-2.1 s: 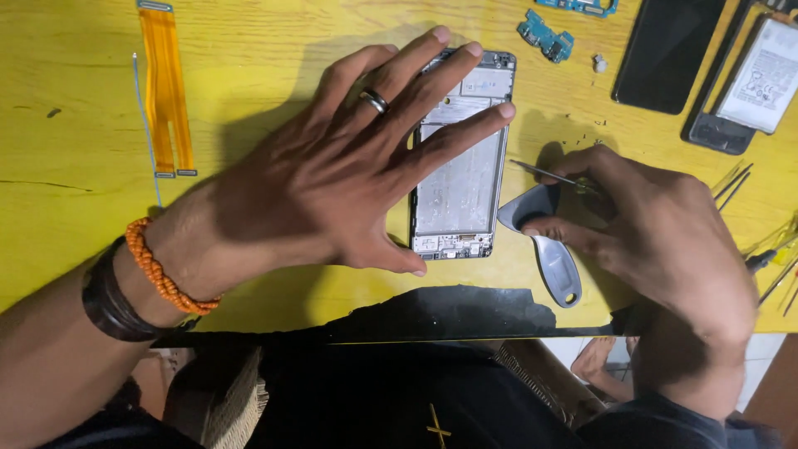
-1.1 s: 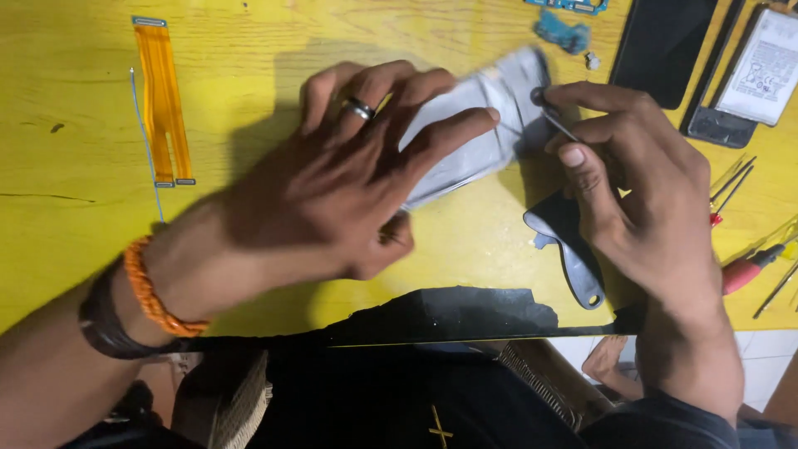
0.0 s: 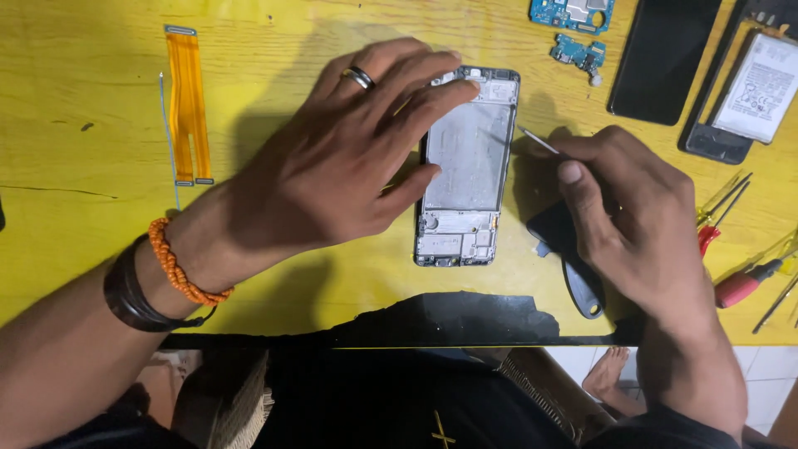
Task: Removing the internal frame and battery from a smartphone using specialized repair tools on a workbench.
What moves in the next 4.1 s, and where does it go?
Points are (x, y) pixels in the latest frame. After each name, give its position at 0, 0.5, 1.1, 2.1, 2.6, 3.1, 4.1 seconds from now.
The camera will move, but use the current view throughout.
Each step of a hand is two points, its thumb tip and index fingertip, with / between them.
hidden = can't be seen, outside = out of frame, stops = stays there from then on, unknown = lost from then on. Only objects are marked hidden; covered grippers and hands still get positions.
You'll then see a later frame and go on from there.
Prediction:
phone internal frame: (468, 167) (473, 182) (474, 183) (476, 184) (476, 186) (492, 171) (477, 178)
thin metal blade tool: (540, 141) (500, 150) (485, 160) (491, 159) (504, 153) (666, 189) (666, 189)
red-handled screwdriver: (711, 229) (711, 229) (711, 229) (711, 229) (711, 229) (711, 229) (726, 221)
left hand: (437, 167)/(468, 92) (445, 198)/(473, 99) (444, 202)/(471, 93) (445, 199)/(465, 99) (447, 200)/(466, 101) (456, 187)/(483, 89) (440, 180)/(474, 99)
right hand: (564, 171)/(550, 154) (538, 171)/(536, 153) (518, 183)/(512, 159) (533, 173)/(519, 163) (539, 172)/(527, 162) outside (701, 253)/(726, 236)

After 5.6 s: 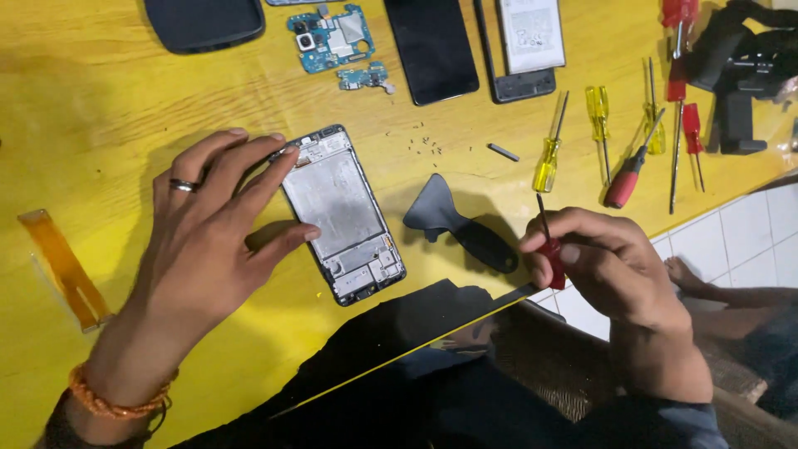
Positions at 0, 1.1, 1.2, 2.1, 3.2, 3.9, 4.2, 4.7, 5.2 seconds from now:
red-handled screwdriver: (551, 251) (546, 239) (544, 240) (505, 254) (503, 257) (614, 200) (575, 180) (578, 190) (578, 190)
small red-handled screwdriver: (694, 142) (694, 142) (694, 142) (694, 142) (694, 142) (694, 142) (694, 142) (721, 138) (509, 261)
left hand: (317, 234)/(295, 154) (322, 233)/(298, 153) (321, 233)/(298, 151) (318, 233)/(295, 155) (316, 234)/(295, 157) (316, 238)/(296, 158) (301, 239)/(279, 154) (309, 236)/(295, 158) (318, 233)/(294, 154)
right hand: (564, 254)/(529, 250) (536, 255)/(553, 269) (535, 260)/(552, 272) (522, 254)/(495, 256) (525, 265)/(512, 245) (618, 200)/(621, 185) (592, 192)/(605, 184) (755, 170)/(768, 158) (538, 227)/(530, 207)

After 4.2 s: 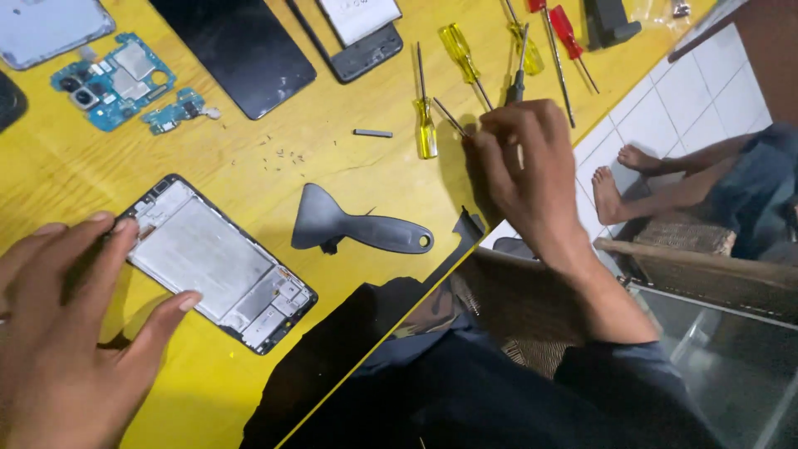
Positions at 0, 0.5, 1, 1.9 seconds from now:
small red-handled screwdriver: (571, 44) (591, 31) (376, 264) (333, 362)
right hand: (481, 135)/(491, 123) (634, 53)/(637, 38) (384, 222)/(372, 200) (325, 342)/(324, 312)

